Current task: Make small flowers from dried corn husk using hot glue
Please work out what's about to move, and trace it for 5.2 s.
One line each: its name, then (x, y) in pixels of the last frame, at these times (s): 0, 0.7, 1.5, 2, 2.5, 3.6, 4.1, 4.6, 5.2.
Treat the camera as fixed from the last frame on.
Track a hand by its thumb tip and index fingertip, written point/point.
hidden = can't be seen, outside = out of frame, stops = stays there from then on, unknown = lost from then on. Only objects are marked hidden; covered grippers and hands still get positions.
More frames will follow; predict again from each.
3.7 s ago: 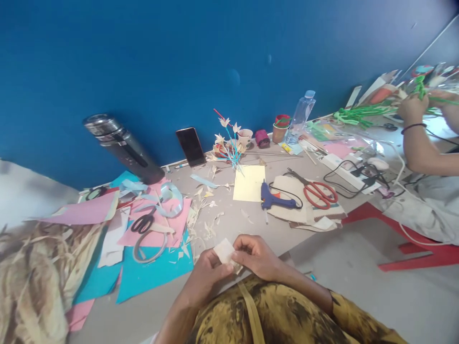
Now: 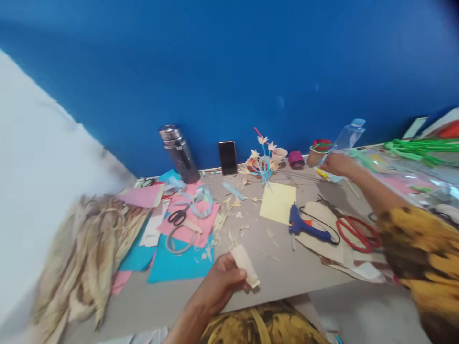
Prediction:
pale corn husk piece: (245, 266) (260, 256) (255, 240) (258, 249) (259, 262) (254, 255) (255, 255) (253, 269) (251, 278)
left hand: (250, 271)/(253, 267) (189, 248)/(192, 248) (237, 238)/(240, 242) (262, 247)/(263, 248) (259, 251)/(255, 258) (252, 255)/(250, 258) (256, 260)/(257, 258) (257, 281)/(249, 278) (254, 284)/(242, 283)

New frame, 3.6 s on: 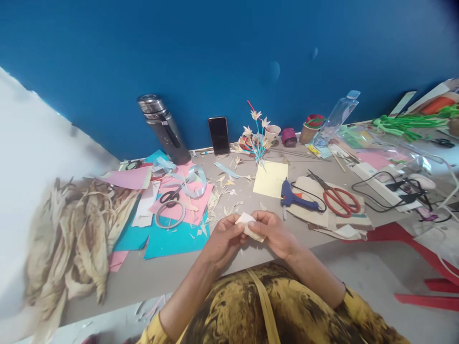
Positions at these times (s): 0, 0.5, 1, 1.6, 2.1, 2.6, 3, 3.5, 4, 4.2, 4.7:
pale corn husk piece: (249, 226) (250, 225) (248, 237) (247, 245) (245, 240) (239, 239) (237, 229) (239, 243) (237, 238) (237, 238) (208, 254)
left hand: (247, 226)/(245, 229) (251, 229)/(252, 228) (252, 246)/(245, 246) (249, 249)/(238, 250) (246, 240)/(242, 242) (239, 245)/(242, 235) (242, 234)/(241, 232) (244, 242)/(237, 243) (244, 243)/(240, 241) (244, 243)/(241, 241) (207, 242)/(203, 245)
right hand: (250, 225)/(250, 229) (252, 226)/(251, 230) (251, 250)/(255, 245) (249, 246)/(253, 246) (249, 237)/(252, 239) (245, 237)/(249, 240) (244, 236)/(245, 240) (240, 240)/(243, 241) (242, 243)/(242, 233) (242, 242)/(240, 231) (255, 214)/(257, 204)

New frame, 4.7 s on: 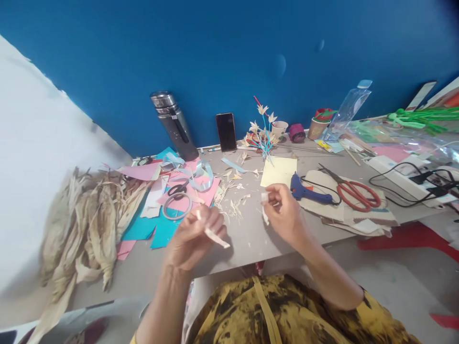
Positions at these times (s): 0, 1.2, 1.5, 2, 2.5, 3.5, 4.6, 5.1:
pale corn husk piece: (213, 235) (243, 224) (250, 226) (251, 229) (246, 232) (245, 229) (241, 201) (244, 203)
pale corn husk strip: (265, 208) (224, 199) stops
left hand: (211, 222)/(207, 228) (253, 235)/(246, 237) (250, 232)/(243, 236) (251, 234)/(245, 237) (252, 235)/(246, 237) (249, 231)/(243, 236) (242, 207)/(239, 211) (252, 209)/(248, 213)
right hand: (263, 203)/(264, 193) (246, 227)/(244, 220) (260, 216)/(245, 211) (256, 218)/(247, 213) (250, 226)/(246, 218) (246, 222)/(243, 219) (244, 212)/(245, 209) (250, 211)/(252, 218)

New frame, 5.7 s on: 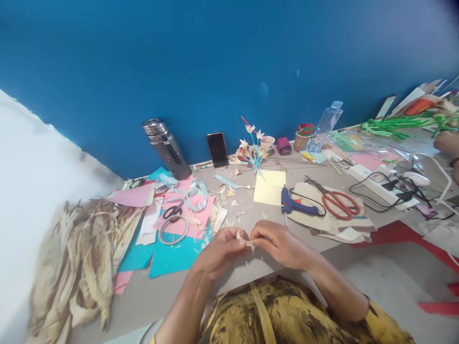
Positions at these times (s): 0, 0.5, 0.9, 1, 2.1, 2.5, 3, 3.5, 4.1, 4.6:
pale corn husk piece: (244, 240) (248, 250) (252, 250) (252, 251) (250, 221) (246, 221) (243, 218) (247, 233) (145, 211) (125, 260)
large red-handled scissors: (334, 201) (334, 201) (334, 201) (334, 201) (331, 197) (328, 198) (354, 197) (348, 201) (342, 207) (342, 207)
small black-handled scissors: (174, 211) (174, 211) (174, 211) (174, 211) (174, 211) (174, 211) (174, 211) (174, 211) (174, 211) (188, 216)
left hand: (246, 240)/(243, 242) (253, 254)/(247, 257) (249, 246)/(247, 249) (250, 246)/(246, 251) (251, 222)/(243, 225) (243, 217)/(239, 222) (241, 217)/(234, 219) (243, 228)/(237, 231) (145, 207)/(139, 205) (126, 250)/(121, 252)
right hand: (253, 238)/(256, 245) (256, 250)/(259, 261) (257, 249)/(259, 257) (257, 249)/(259, 256) (340, 201)/(340, 201) (331, 201)/(337, 202) (344, 200)/(343, 196) unknown

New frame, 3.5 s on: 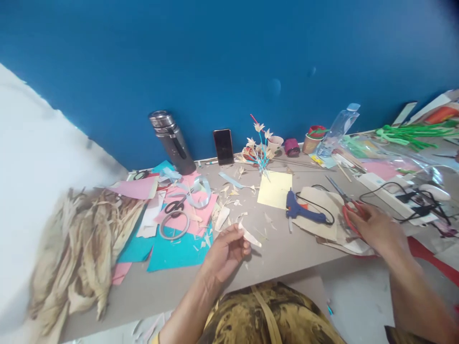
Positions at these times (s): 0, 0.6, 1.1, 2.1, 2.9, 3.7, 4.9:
pale corn husk piece: (249, 236) (147, 205) (124, 253) (224, 234) (253, 242) (240, 228) (212, 223)
large red-handled scissors: (358, 211) (350, 216) stops
small black-handled scissors: (176, 207) (176, 207) (190, 213) (234, 232) (255, 248) (258, 225) (290, 224)
left hand: (245, 230)/(239, 233) (147, 200)/(141, 198) (125, 243)/(120, 245) (228, 223)/(231, 226) (255, 234)/(255, 235) (245, 228)/(236, 231) (211, 223)/(204, 226)

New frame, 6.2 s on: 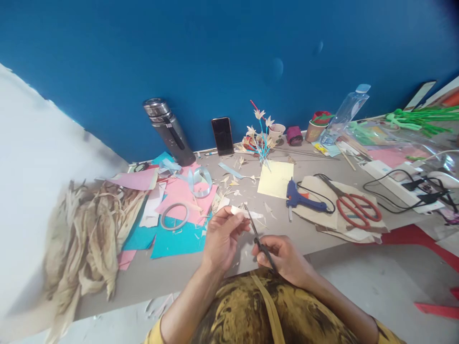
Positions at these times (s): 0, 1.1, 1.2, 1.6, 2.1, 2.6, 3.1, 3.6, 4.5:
pale corn husk piece: (243, 213) (241, 212) (239, 211) (237, 212) (242, 214) (245, 216) (242, 218) (241, 218) (253, 228)
small black-handled scissors: (261, 246) (260, 241) (260, 242) (263, 243) (261, 248) (262, 249) (261, 249) (260, 245) (268, 221)
left hand: (245, 215)/(235, 216) (246, 215)/(237, 220) (244, 214)/(235, 218) (244, 217)/(238, 217) (243, 220)/(237, 208) (247, 222)/(240, 210) (245, 224)/(239, 210) (243, 224)/(237, 211) (255, 231)/(249, 223)
right hand: (252, 258)/(257, 261) (254, 251)/(257, 259) (255, 250)/(258, 260) (262, 251)/(254, 259) (261, 256)/(255, 264) (261, 257)/(256, 266) (259, 257)/(261, 267) (254, 254)/(260, 264) (253, 231)/(254, 223)

